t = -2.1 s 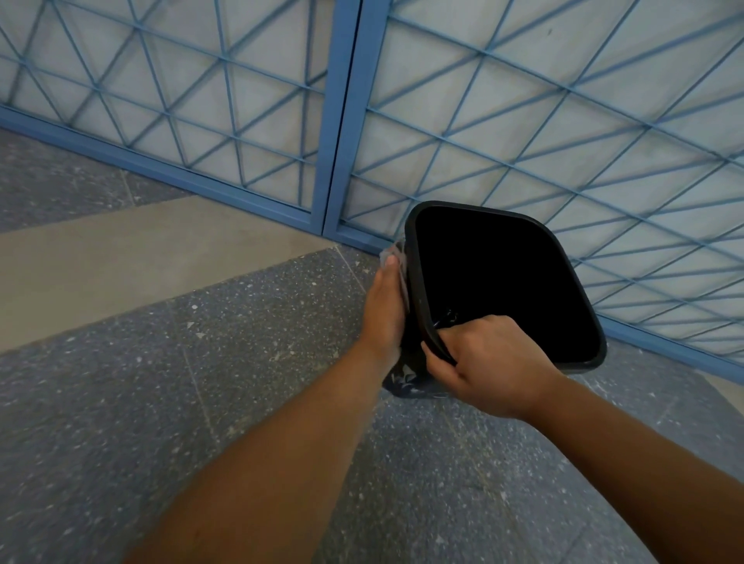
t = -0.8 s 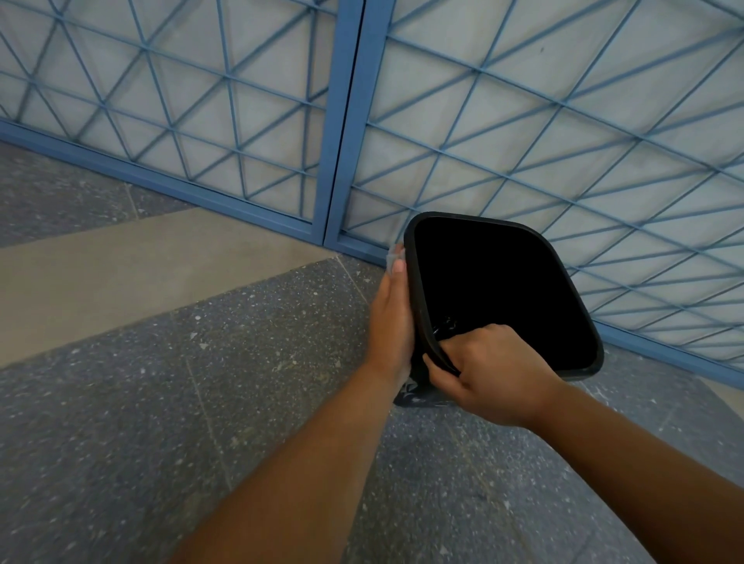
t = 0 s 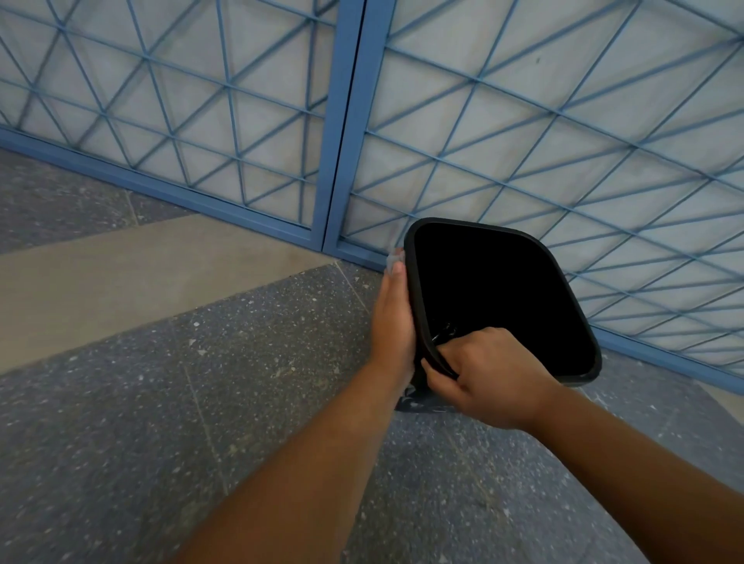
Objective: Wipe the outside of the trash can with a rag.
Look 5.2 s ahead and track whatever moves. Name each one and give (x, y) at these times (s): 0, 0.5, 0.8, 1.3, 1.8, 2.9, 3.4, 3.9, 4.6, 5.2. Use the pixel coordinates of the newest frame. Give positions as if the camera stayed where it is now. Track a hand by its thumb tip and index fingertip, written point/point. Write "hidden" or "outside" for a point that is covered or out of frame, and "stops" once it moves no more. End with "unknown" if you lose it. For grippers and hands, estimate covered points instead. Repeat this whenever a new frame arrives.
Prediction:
grey rag: (395, 259) (395, 276) (395, 270) (394, 288) (393, 278) (388, 271) (391, 270) (389, 288) (388, 278) (388, 277)
left hand: (401, 265)/(416, 262) (394, 271)/(410, 263) (394, 262)/(408, 258) (396, 278)/(405, 275) (399, 285)/(405, 269) (393, 283)/(408, 272) (396, 262)/(410, 269) (389, 272)/(404, 280) (389, 272)/(412, 278) (396, 280)/(411, 283)

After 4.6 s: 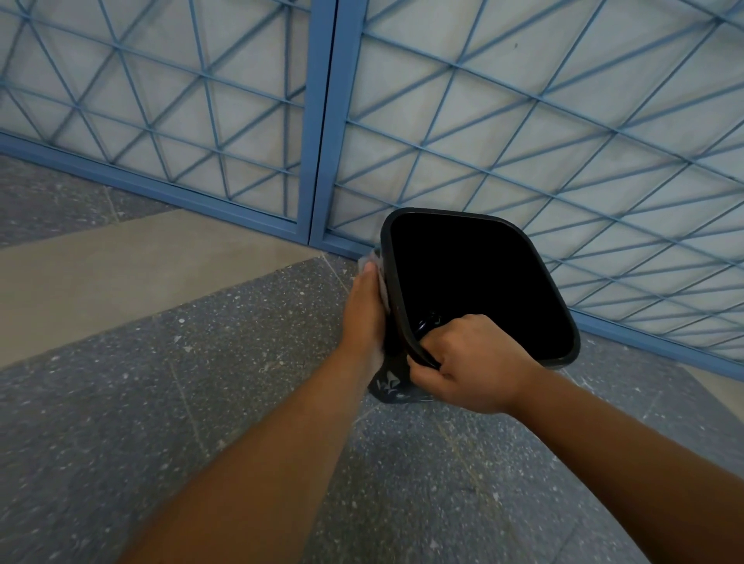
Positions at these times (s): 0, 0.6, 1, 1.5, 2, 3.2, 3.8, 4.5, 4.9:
black plastic trash can: (473, 298) (474, 296) (473, 293) (473, 294) (475, 293) (472, 294) (467, 289) (470, 291) (455, 292)
grey rag: (373, 269) (373, 267) (375, 270) (371, 256) (376, 249) (392, 316) (385, 259) (381, 264) (332, 288)
left hand: (373, 262)/(398, 268) (381, 270)/(397, 273) (374, 264)/(391, 267) (380, 259)/(391, 262) (382, 255)/(396, 257) (387, 310)/(380, 291) (383, 249)/(396, 249) (381, 258)/(398, 263) (313, 260)/(334, 273)
right hand: (405, 357)/(447, 375) (404, 354)/(442, 373) (406, 351)/(446, 368) (405, 351)/(446, 366) (407, 348)/(451, 364) (407, 347)/(447, 365) (410, 351)/(450, 362) (411, 352)/(454, 362) (421, 363)/(457, 367)

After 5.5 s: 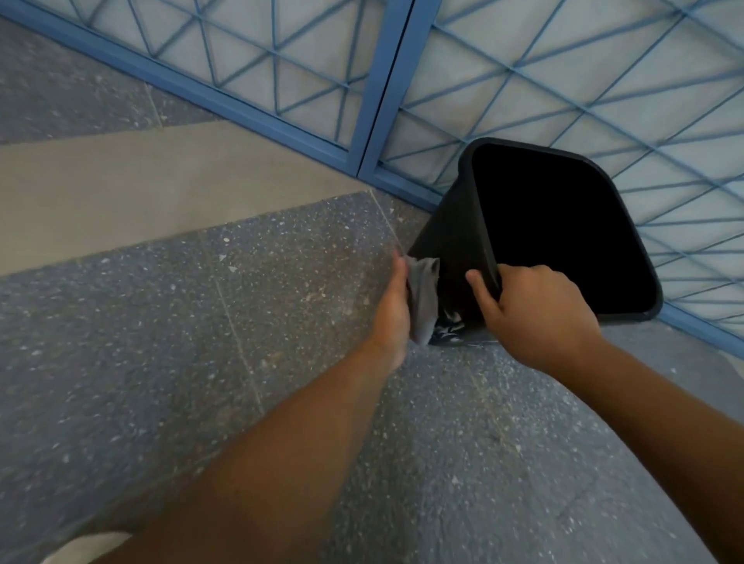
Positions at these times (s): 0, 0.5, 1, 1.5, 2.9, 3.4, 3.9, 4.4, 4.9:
black plastic trash can: (535, 241) (543, 232) (546, 233) (549, 235) (555, 235) (554, 234) (550, 236) (550, 237) (557, 236)
grey rag: (423, 297) (429, 271) (425, 249) (420, 267) (426, 263) (433, 244) (426, 257) (421, 269) (438, 251)
left hand: (394, 256)/(428, 264) (434, 259)/(425, 250) (429, 234)/(422, 222) (424, 254)/(420, 248) (427, 250)/(423, 236) (428, 244)/(432, 231) (423, 248)/(426, 234) (422, 257)/(426, 243) (440, 243)/(435, 236)
right hand: (470, 269)/(496, 303) (470, 278)/(497, 309) (471, 274)/(502, 307) (476, 280)/(507, 312) (474, 279)/(511, 309) stops

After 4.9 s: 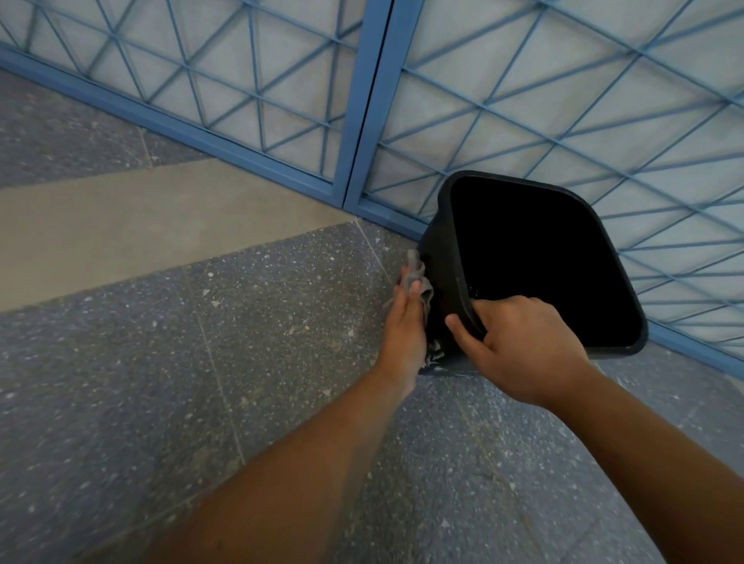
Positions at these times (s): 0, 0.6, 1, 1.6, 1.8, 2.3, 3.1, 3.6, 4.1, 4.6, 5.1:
black plastic trash can: (525, 271) (526, 271) (523, 272) (523, 272) (526, 272) (524, 270) (527, 271) (524, 269) (521, 270) (525, 297) (534, 324)
grey rag: (418, 283) (421, 268) (409, 295) (410, 293) (419, 278) (413, 274) (414, 275) (414, 278) (416, 269) (366, 276) (422, 346)
left hand: (419, 275)/(417, 266) (418, 271)/(425, 258) (406, 280)/(419, 276) (408, 278)/(420, 275) (417, 281)/(429, 273) (412, 262)/(396, 257) (411, 270)/(423, 263) (411, 281)/(422, 272) (418, 245)/(434, 249) (360, 243)/(380, 248) (417, 300)/(443, 298)
right hand: (448, 313)/(485, 344) (447, 313)/(485, 343) (448, 312)/(486, 344) (448, 314)/(484, 344) (449, 312)/(486, 344) (447, 311)/(487, 341) (450, 310)/(489, 343) (448, 312)/(488, 344) (450, 308)/(481, 341) (427, 266)/(457, 289) (429, 306)/(452, 336)

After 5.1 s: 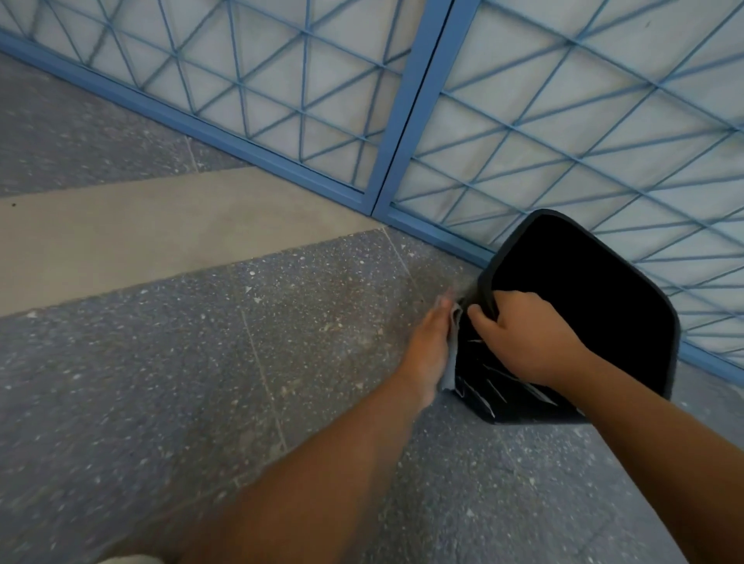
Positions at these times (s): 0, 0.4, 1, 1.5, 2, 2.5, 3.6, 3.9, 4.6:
black plastic trash can: (566, 320) (569, 308) (575, 309) (579, 313) (575, 314) (577, 314) stops
grey rag: (452, 343) (466, 327) (468, 322) (475, 313) (462, 312) (462, 331) (473, 315) stops
left hand: (450, 300)/(472, 300) (454, 299)/(474, 294) (468, 293)/(480, 288) (469, 291)/(484, 284) (459, 288)/(476, 290) (463, 298)/(472, 290) (465, 298)/(476, 286) (468, 289)/(472, 283) (462, 295)/(479, 290)
right hand: (468, 304)/(490, 331) (476, 311)/(497, 340) (482, 314)/(507, 345) (482, 316)/(508, 344) (482, 316)/(508, 345) stops

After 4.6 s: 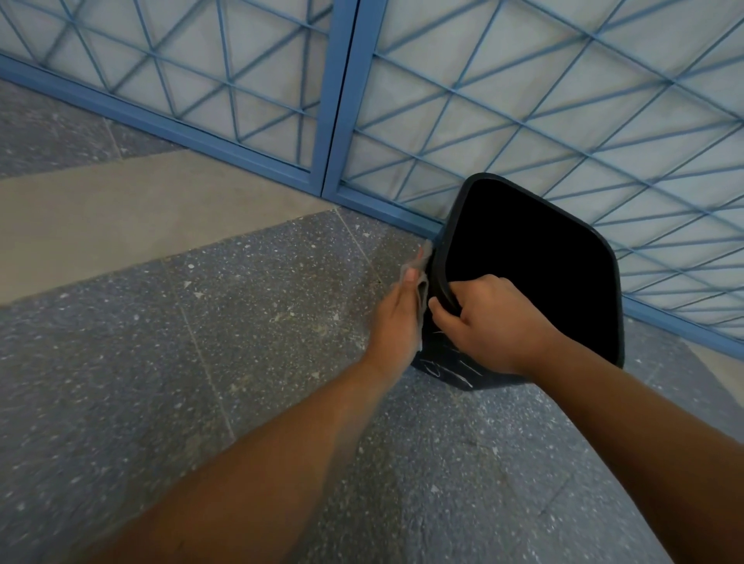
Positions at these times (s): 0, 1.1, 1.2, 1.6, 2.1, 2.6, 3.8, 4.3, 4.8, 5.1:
black plastic trash can: (521, 283) (516, 283) (518, 284) (520, 283) (521, 279) (513, 287) (549, 322) (517, 305) (537, 295) (535, 288)
grey rag: (420, 291) (403, 321) (415, 298) (424, 279) (424, 255) (393, 312) (358, 292) (365, 290) (432, 254) (432, 274)
left hand: (410, 273)/(430, 266) (403, 283)/(417, 283) (410, 272)/(426, 267) (417, 260)/(435, 253) (429, 252)/(439, 240) (386, 287)/(397, 310) (350, 243)/(369, 267) (344, 252)/(374, 264) (440, 222)/(447, 220) (433, 258)/(441, 236)
right hand: (426, 294)/(457, 323) (426, 297)/(461, 325) (426, 297)/(458, 326) (426, 297)/(457, 324) (419, 293)/(448, 321) (418, 290)/(456, 321) (471, 300)/(514, 333) (459, 304)/(446, 299) (437, 328)/(472, 352) (444, 332)/(469, 353)

